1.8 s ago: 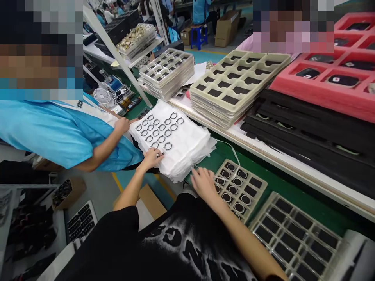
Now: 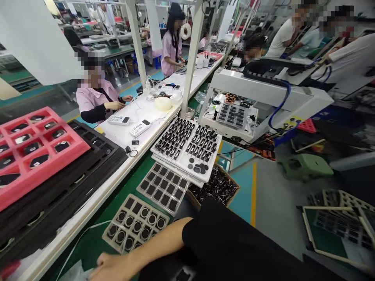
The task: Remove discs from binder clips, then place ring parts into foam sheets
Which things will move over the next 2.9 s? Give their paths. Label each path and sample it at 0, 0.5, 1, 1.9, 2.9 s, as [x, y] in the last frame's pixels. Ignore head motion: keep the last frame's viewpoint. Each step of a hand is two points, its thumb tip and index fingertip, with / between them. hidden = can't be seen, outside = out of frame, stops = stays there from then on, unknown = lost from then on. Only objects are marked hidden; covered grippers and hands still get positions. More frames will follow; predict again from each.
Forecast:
clear compartment tray with black pads: [163, 188] [163, 188] [163, 188] [168, 189] [151, 221]
black ring parts: hidden [124, 228] [130, 210] [148, 227] hidden

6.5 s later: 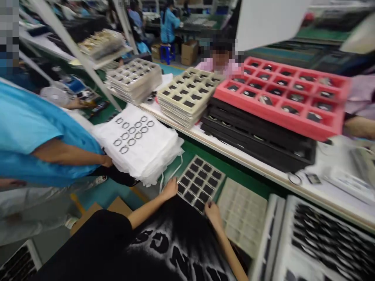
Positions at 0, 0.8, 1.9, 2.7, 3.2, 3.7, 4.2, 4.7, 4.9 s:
black ring parts: hidden [125, 149] [129, 141] [142, 138] [193, 164] [200, 161] [195, 170] stops
black ring parts: hidden hidden [141, 138] [149, 131] [203, 174] [209, 167] [203, 175] stops
left hand: [177, 184]/[177, 177] [172, 172]/[175, 169] [131, 143]/[132, 144] [142, 139]/[143, 140] [192, 165]/[190, 166] [200, 163]/[198, 165] [195, 170]/[194, 172] [196, 177]/[197, 170] [189, 174]/[190, 170]
right hand: [207, 202]/[209, 200] [204, 197]/[213, 191] [145, 137]/[144, 140] [149, 133]/[150, 135] [202, 173]/[200, 173] [210, 170]/[206, 170] [205, 178]/[202, 177] [203, 184]/[204, 177] [201, 184]/[203, 176]

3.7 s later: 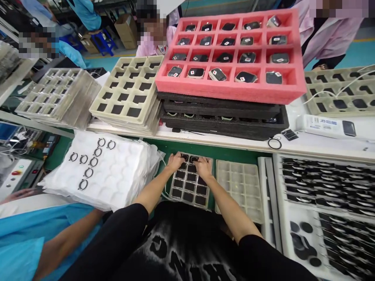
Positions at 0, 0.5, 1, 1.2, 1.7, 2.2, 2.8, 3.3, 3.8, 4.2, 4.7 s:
black ring parts: [184, 158] [183, 168] stops
black ring parts: [195, 159] [193, 170] stops
black ring parts: hidden hidden hidden hidden [95, 167] [98, 161] [104, 157] [146, 173] [181, 175] [181, 176] [180, 185]
black ring parts: hidden hidden hidden [112, 149] [112, 149] [113, 151] [104, 148] [171, 178] [192, 179] [192, 179] [191, 188]
left hand: [184, 161]/[184, 163] [182, 171]/[182, 172] [186, 179]/[184, 170] [175, 185]/[175, 178] [99, 168]/[101, 167] [96, 161]/[98, 163] [102, 160]/[105, 159] [142, 179]/[145, 178] [180, 179]/[180, 181] [179, 180]/[179, 182] [180, 190]/[178, 191]
right hand: [196, 163]/[193, 164] [195, 174]/[192, 173] [195, 181]/[194, 172] [193, 182]/[192, 173] [133, 169]/[129, 163] [113, 154]/[116, 154] [105, 150]/[109, 150] [169, 181]/[170, 181] [193, 182]/[192, 184] [192, 184]/[190, 184] [190, 192]/[190, 193]

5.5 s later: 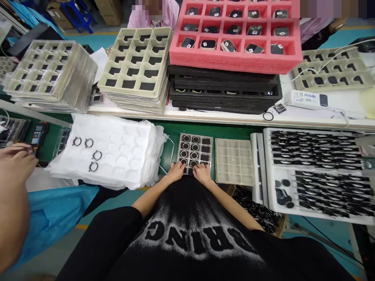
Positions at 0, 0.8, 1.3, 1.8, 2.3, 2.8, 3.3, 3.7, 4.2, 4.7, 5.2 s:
white foam sheet: [107, 151] [107, 151] [107, 151] [107, 151] [107, 151] [107, 151] [107, 151] [107, 151] [109, 154] [95, 144] [59, 139]
black ring parts: [94, 166] [94, 166] [98, 160] [98, 157] [181, 170] [182, 170] [192, 171] [194, 173] [194, 173] hidden hidden
left hand: [182, 170]/[185, 165] [105, 169]/[106, 167] [98, 166]/[99, 166] [99, 161]/[100, 159] [181, 174]/[182, 176] [187, 173]/[186, 173] [195, 180]/[196, 174] [172, 176]/[170, 174] [134, 178]/[134, 180] [96, 181]/[97, 183] [36, 185]/[32, 178]
right hand: [193, 169]/[193, 168] [189, 168]/[188, 161] [189, 170]/[186, 164] [193, 169]/[190, 164] [207, 173]/[214, 167] [206, 176]/[211, 168] [205, 179]/[210, 170] [205, 172]/[212, 171] [206, 169]/[214, 167] [139, 168]/[133, 159] [109, 180]/[97, 170]

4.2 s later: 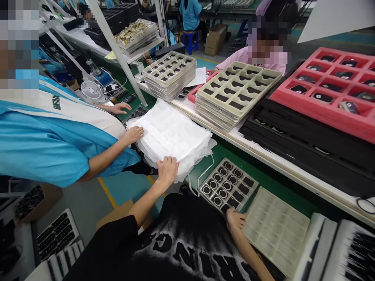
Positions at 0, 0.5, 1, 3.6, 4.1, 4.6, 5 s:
white foam sheet: [171, 134] [172, 122] [157, 106] [106, 262] [117, 256] [117, 256] hidden
left hand: [177, 163]/[175, 164] [163, 145]/[161, 147] [142, 124]/[140, 119] outside [148, 231]/[148, 229] [141, 214]/[138, 210] [165, 171]/[168, 168]
right hand: [234, 206]/[244, 211] [188, 157]/[186, 149] [170, 150]/[166, 139] unknown

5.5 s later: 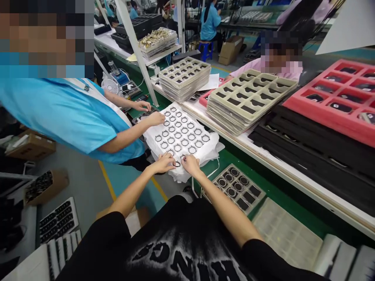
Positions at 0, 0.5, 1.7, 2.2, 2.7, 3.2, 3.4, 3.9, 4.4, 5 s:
black ring parts: [176, 164] [178, 148] [246, 183] [260, 186] [254, 192] [241, 208] [237, 208] [239, 208] hidden hidden
black ring parts: [184, 158] [192, 149] [254, 194] [249, 199] [246, 200] [253, 195] stops
left hand: [175, 167]/[175, 166] [179, 150]/[177, 151] [248, 184]/[244, 183] [261, 187]/[256, 186] [261, 190]/[255, 190] [241, 215]/[232, 213] [238, 220]/[230, 218] [236, 217]/[231, 216] [195, 145]/[195, 143] [241, 201]/[234, 198]
right hand: [182, 160]/[183, 160] [191, 150]/[191, 151] [252, 198]/[247, 198] [250, 201]/[244, 199] [244, 205]/[240, 204] [254, 199]/[248, 200] [252, 200]/[249, 197] [239, 213]/[235, 207] [237, 213]/[232, 207] [271, 253]/[270, 259]

